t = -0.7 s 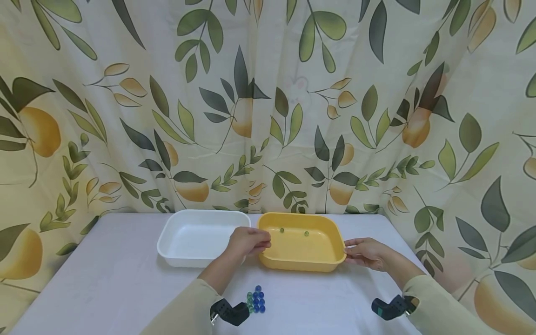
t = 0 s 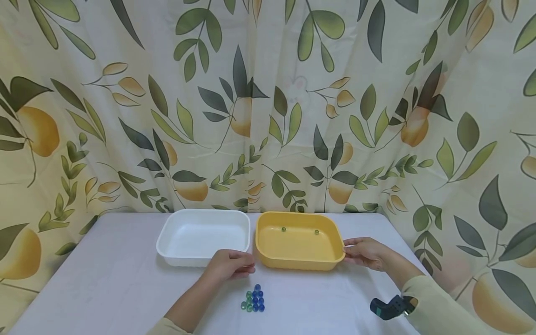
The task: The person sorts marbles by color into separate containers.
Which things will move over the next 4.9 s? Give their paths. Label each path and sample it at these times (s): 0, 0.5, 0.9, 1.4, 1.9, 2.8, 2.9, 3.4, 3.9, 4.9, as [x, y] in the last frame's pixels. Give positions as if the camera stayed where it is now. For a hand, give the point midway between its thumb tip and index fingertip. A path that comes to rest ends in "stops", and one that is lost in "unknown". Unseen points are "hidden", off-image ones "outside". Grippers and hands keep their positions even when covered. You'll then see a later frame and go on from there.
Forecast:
green glass marble: [244, 305] [244, 305] [244, 305] [244, 305] [244, 304] [244, 303] [244, 303] [244, 300] [245, 298] [258, 265]
left hand: [264, 258] [250, 284] [247, 292] [249, 296] [254, 300] [254, 302] [254, 302] [253, 300] [254, 295] [267, 261]

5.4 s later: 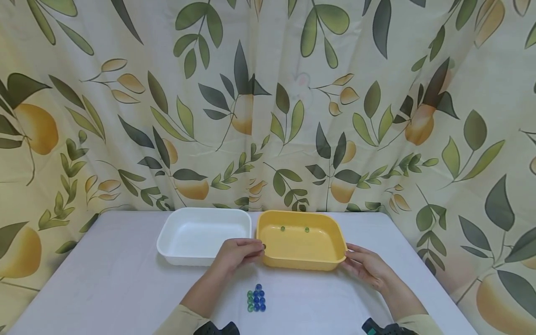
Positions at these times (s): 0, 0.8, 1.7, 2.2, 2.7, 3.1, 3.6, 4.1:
green glass marble: [264, 246] [267, 233] [266, 230] [266, 230] [293, 230] stops
left hand: [272, 244] [274, 231] [274, 226] [274, 225] [276, 227] [274, 231] [266, 248] [255, 276]

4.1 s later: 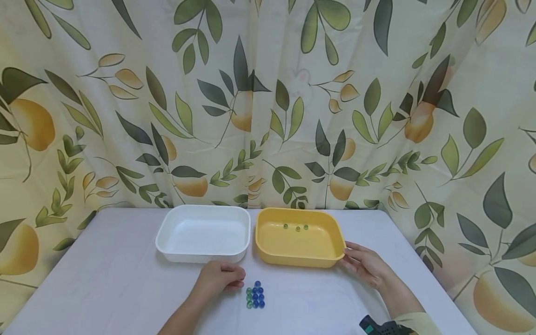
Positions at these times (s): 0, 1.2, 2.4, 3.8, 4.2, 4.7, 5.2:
green glass marble: [249, 290] [251, 289] [249, 286] [259, 248] [260, 238] [260, 226] [265, 222]
left hand: [254, 273] [261, 287] [259, 283] [266, 246] [267, 235] [267, 225] [270, 223]

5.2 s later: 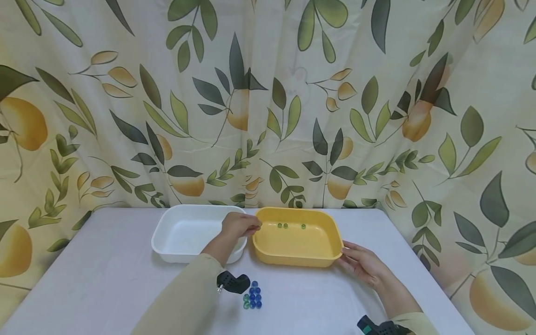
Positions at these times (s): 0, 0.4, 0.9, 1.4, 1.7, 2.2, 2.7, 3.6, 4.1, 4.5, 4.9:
green glass marble: [260, 223] [261, 222] [282, 226] stops
left hand: [268, 222] [269, 220] [269, 218] [269, 219] [269, 220] [270, 226] [262, 245] [253, 287] [258, 293] stops

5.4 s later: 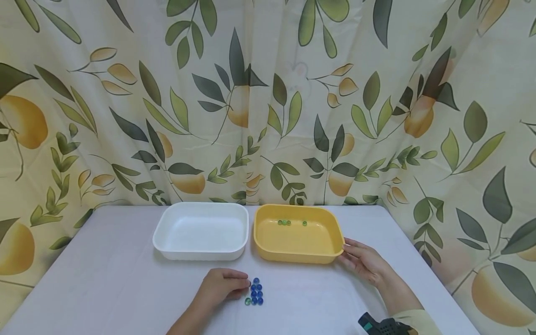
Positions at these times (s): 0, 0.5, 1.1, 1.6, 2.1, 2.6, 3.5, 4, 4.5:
green glass marble: [250, 284] [255, 266] [266, 242] [269, 229] [269, 223] [269, 219] [275, 221] stops
left hand: [259, 280] [265, 263] [274, 239] [276, 227] [277, 222] [276, 217] [276, 217] [269, 235] [253, 284]

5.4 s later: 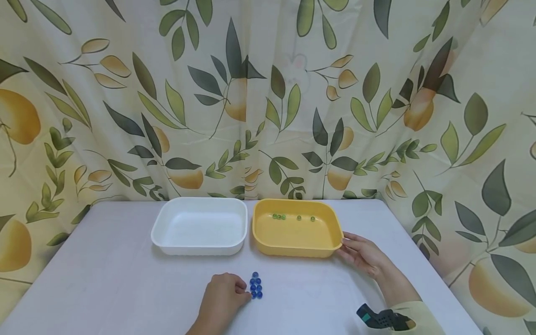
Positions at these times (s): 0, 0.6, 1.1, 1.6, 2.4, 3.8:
green glass marble: [248, 293] [248, 289] [248, 280] [252, 269] [263, 237] [267, 215]
left hand: [259, 293] [257, 288] [257, 280] [261, 267] [272, 236] [274, 214]

